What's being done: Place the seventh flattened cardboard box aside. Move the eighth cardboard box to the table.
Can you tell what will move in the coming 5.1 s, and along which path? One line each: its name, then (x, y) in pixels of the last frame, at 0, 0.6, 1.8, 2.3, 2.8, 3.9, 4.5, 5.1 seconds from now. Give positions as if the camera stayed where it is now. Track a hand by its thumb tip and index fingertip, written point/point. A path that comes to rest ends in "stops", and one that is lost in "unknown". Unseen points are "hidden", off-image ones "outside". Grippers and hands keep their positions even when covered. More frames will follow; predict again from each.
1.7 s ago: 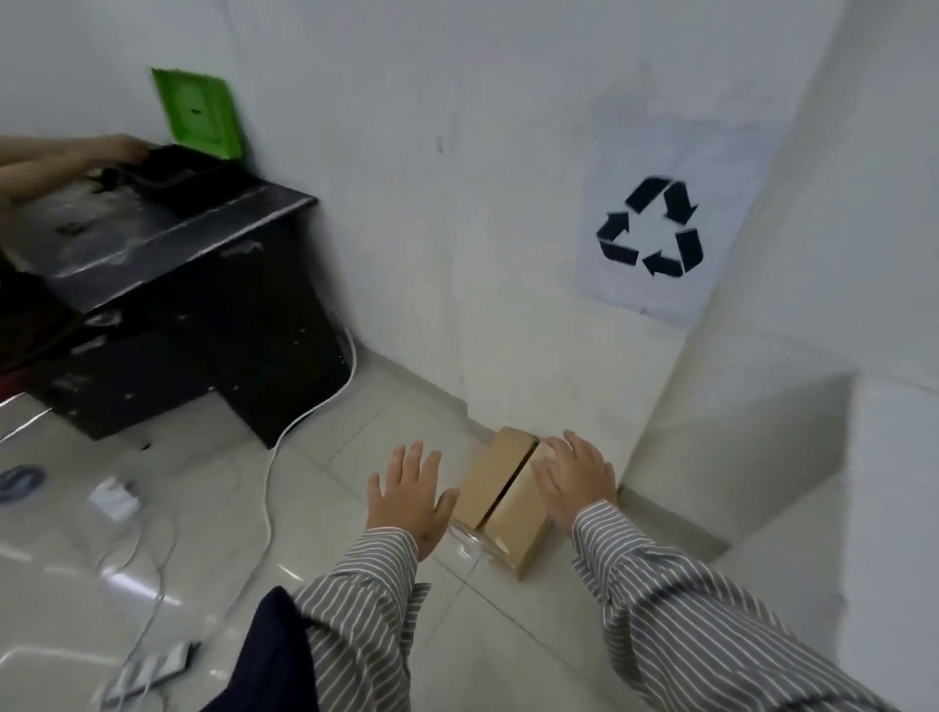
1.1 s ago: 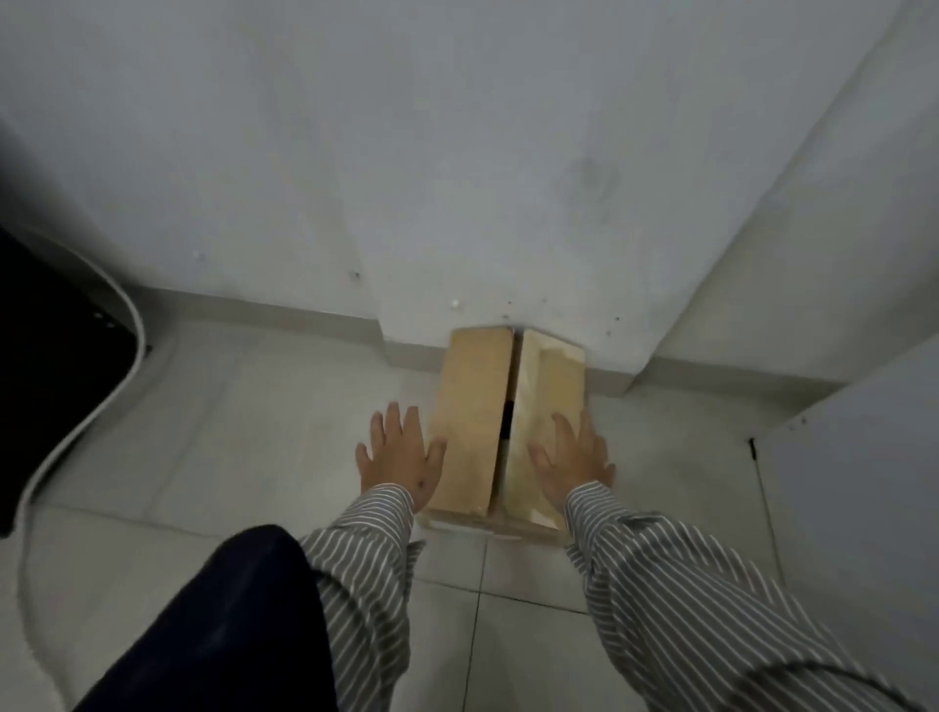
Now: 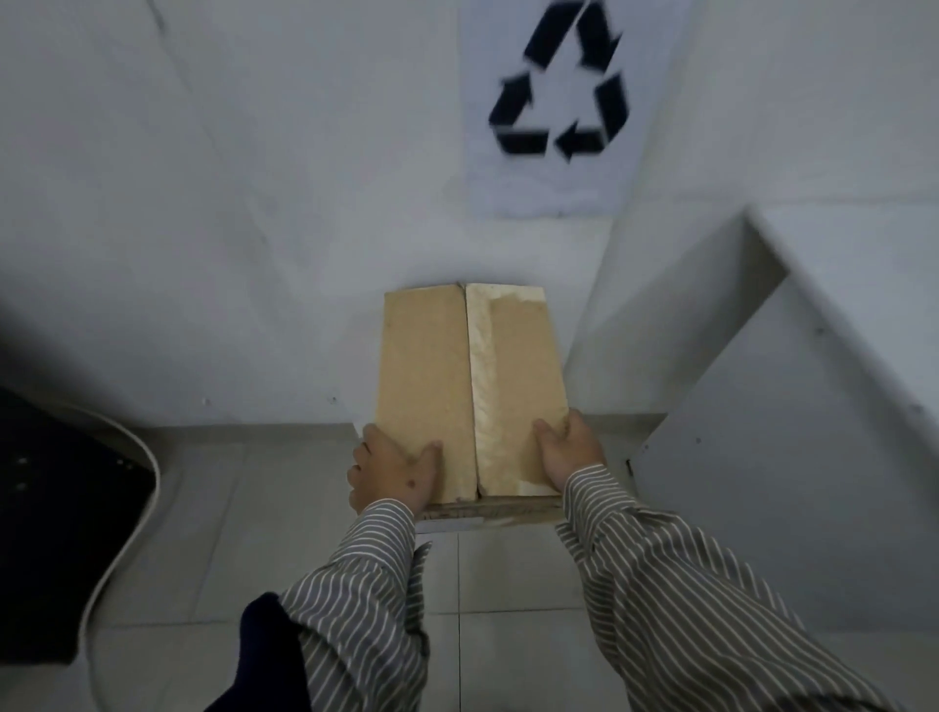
brown cardboard box: (469, 399) outside outside outside outside outside outside outside
left hand: (436, 438)/(374, 428) (916, 177)/(721, 158) outside outside outside outside outside outside
right hand: (539, 415)/(557, 411) outside outside outside outside outside outside outside

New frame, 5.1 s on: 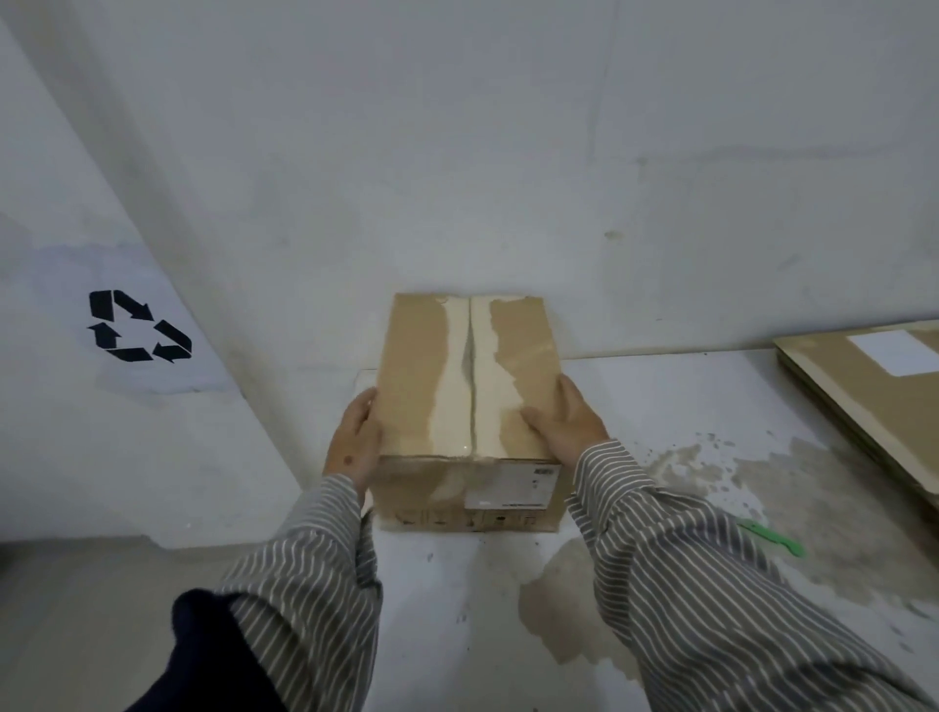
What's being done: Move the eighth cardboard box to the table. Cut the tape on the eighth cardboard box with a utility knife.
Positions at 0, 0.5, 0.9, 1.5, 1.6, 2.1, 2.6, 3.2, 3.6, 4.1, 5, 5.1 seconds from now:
brown cardboard box: (468, 407) (554, 401) (583, 393) (614, 410) (625, 424) (596, 431) (589, 437) (587, 437) (597, 441) (598, 427) (610, 443) (610, 442)
green utility knife: (772, 537) (754, 525) (743, 518) (763, 438) (751, 383) (628, 322) (583, 302) (576, 307) hidden hidden (691, 522) (693, 512)
left hand: (375, 417)/(377, 385) (478, 413)/(457, 385) (579, 404)/(546, 366) (614, 434)/(575, 386) (623, 454)/(582, 402) (597, 377)/(573, 347) (578, 352)/(550, 319) (578, 352)/(551, 320) (575, 355)/(548, 321) (591, 432)/(568, 386) (588, 433)/(567, 388) (590, 439)/(568, 394)
right hand: (526, 406)/(563, 375) (630, 390)/(648, 379) (759, 538)/(751, 528) (746, 445)/(754, 453) (738, 397)/(737, 394) (611, 338)/(609, 343) (584, 318)/(583, 321) (581, 324)/(583, 326) (597, 357)/(595, 369) (607, 383)/(604, 391) (688, 522)/(688, 525) (693, 504)/(677, 498)

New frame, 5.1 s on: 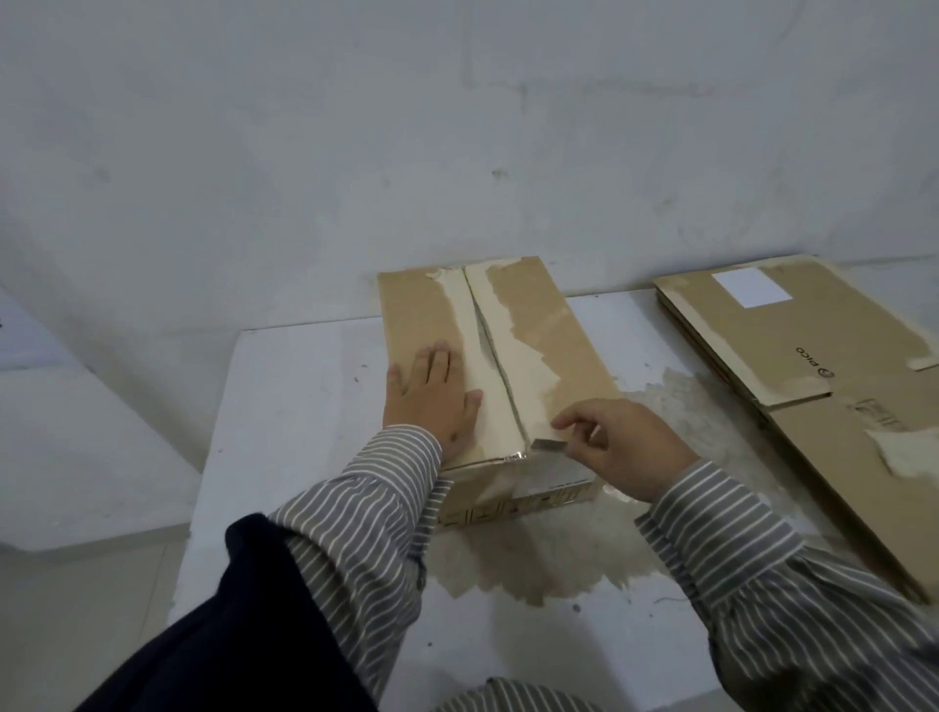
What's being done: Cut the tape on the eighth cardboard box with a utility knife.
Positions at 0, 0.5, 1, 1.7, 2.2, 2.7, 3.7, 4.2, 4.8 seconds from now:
green utility knife: (550, 443) (523, 448) (524, 450) (528, 452) (551, 444) (608, 369) (461, 249) stops
left hand: (472, 383)/(452, 340) (476, 400)/(455, 352) (477, 401)/(456, 351) (477, 399)/(456, 349) (476, 400)/(457, 351) (483, 387)/(458, 343) (451, 292)/(424, 261) stops
right hand: (561, 435)/(548, 432) (529, 432)/(529, 446) (520, 437)/(521, 448) (528, 437)/(524, 452) (537, 425)/(528, 426) (582, 368)/(581, 371) (457, 251)/(455, 260) (451, 255)/(450, 262) (450, 256)/(452, 256)

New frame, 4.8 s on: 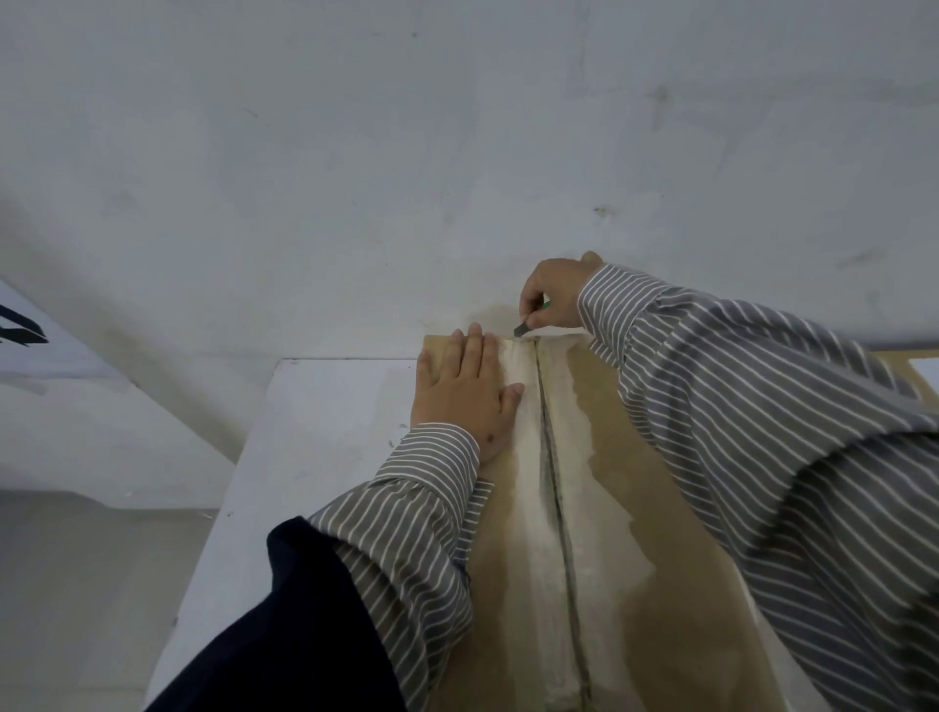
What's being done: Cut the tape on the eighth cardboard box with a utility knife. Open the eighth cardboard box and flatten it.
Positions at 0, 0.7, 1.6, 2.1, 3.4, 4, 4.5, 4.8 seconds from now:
brown cardboard box: (565, 521) (565, 518) (568, 549) (564, 568) (588, 573) (603, 600) (556, 589) (588, 711)
green utility knife: (530, 320) (574, 321) (752, 640) hidden hidden hidden hidden hidden
left hand: (514, 376)/(487, 326) (515, 379)/(486, 325) (532, 553)/(507, 470) (547, 608)/(517, 517) (580, 696)/(576, 563) outside/(551, 563) (255, 600)/(267, 544) outside/(379, 518)
right hand: (521, 319)/(525, 317) (566, 325)/(566, 326) (756, 555)/(748, 554) (622, 691)/(625, 608) (726, 595)/(711, 529) (722, 593)/(712, 526) (590, 538)/(601, 496) outside

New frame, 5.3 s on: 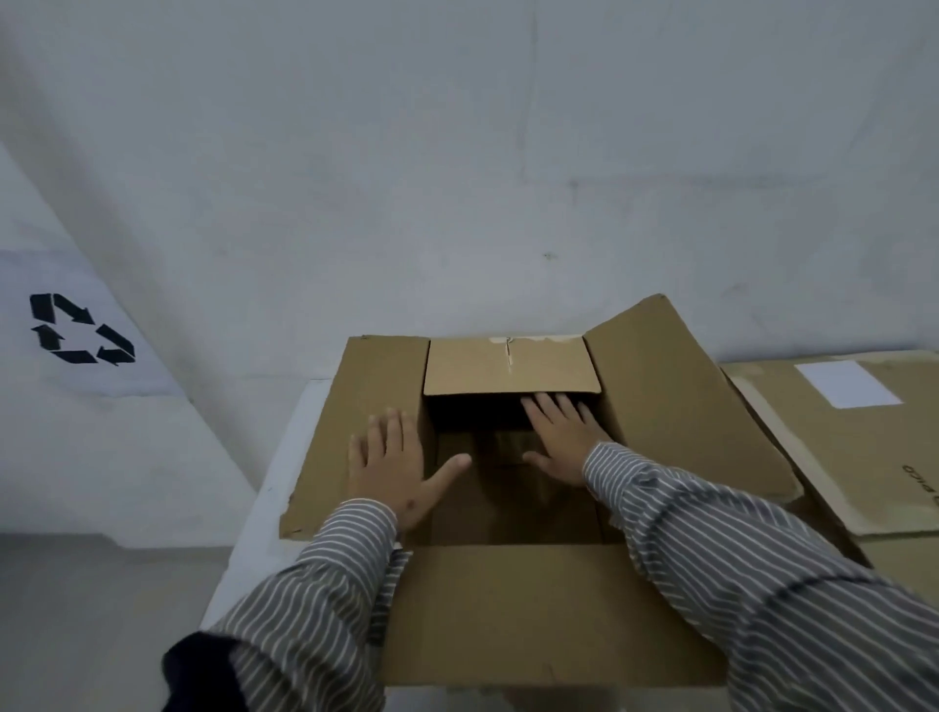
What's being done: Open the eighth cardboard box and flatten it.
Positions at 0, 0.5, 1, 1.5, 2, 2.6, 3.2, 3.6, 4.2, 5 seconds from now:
brown cardboard box: (528, 492) (514, 464) (519, 510) (520, 508) (448, 455) (556, 501) (545, 502) (571, 495) (585, 482) (595, 465)
left hand: (470, 448)/(405, 404) (453, 474)/(403, 401) (456, 501)/(401, 436) (362, 500)/(349, 503) (298, 378)/(331, 385) (420, 408)/(439, 402) (332, 431)/(388, 412) (583, 479)/(599, 411) (564, 505)/(532, 418) (612, 517)/(603, 442)
right hand: (525, 452)/(524, 395) (494, 348)/(504, 302) (493, 388)/(513, 347) (385, 498)/(398, 451) (383, 395)/(403, 346) (519, 455)/(538, 377) (603, 430)/(626, 408) (646, 431)/(659, 382) (612, 420)/(647, 354) (602, 387)/(629, 330)

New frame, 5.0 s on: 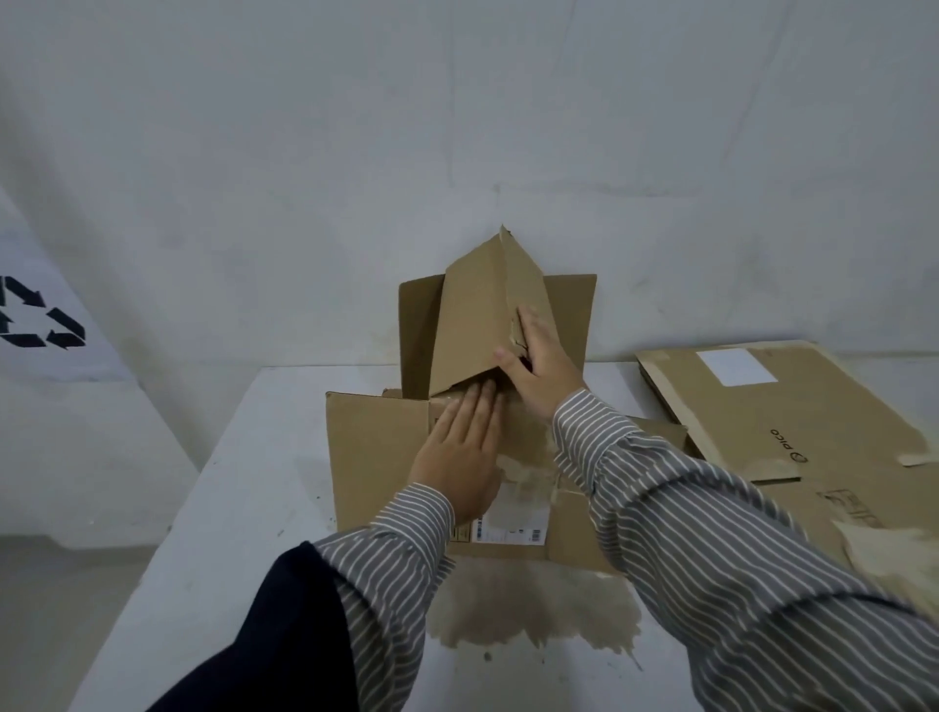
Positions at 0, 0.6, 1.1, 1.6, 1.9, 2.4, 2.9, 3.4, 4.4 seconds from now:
brown cardboard box: (491, 411) (504, 400) (496, 489) (487, 485) (484, 479) (496, 492) (498, 501) stops
left hand: (505, 455)/(496, 390) (503, 403)/(484, 358) (489, 482)/(470, 467) (474, 410)/(459, 387) (472, 406)/(458, 381) (488, 502)/(463, 484) (481, 535)/(459, 493) (479, 506)/(448, 475) (384, 487)/(359, 482)
right hand: (495, 345)/(522, 301) (506, 390)/(508, 364) (507, 468)/(510, 439) (487, 404)/(494, 381) (486, 398)/(492, 375) (501, 502)/(512, 478) (531, 528)/(544, 492) (552, 498)/(562, 471) (593, 478)/(640, 462)

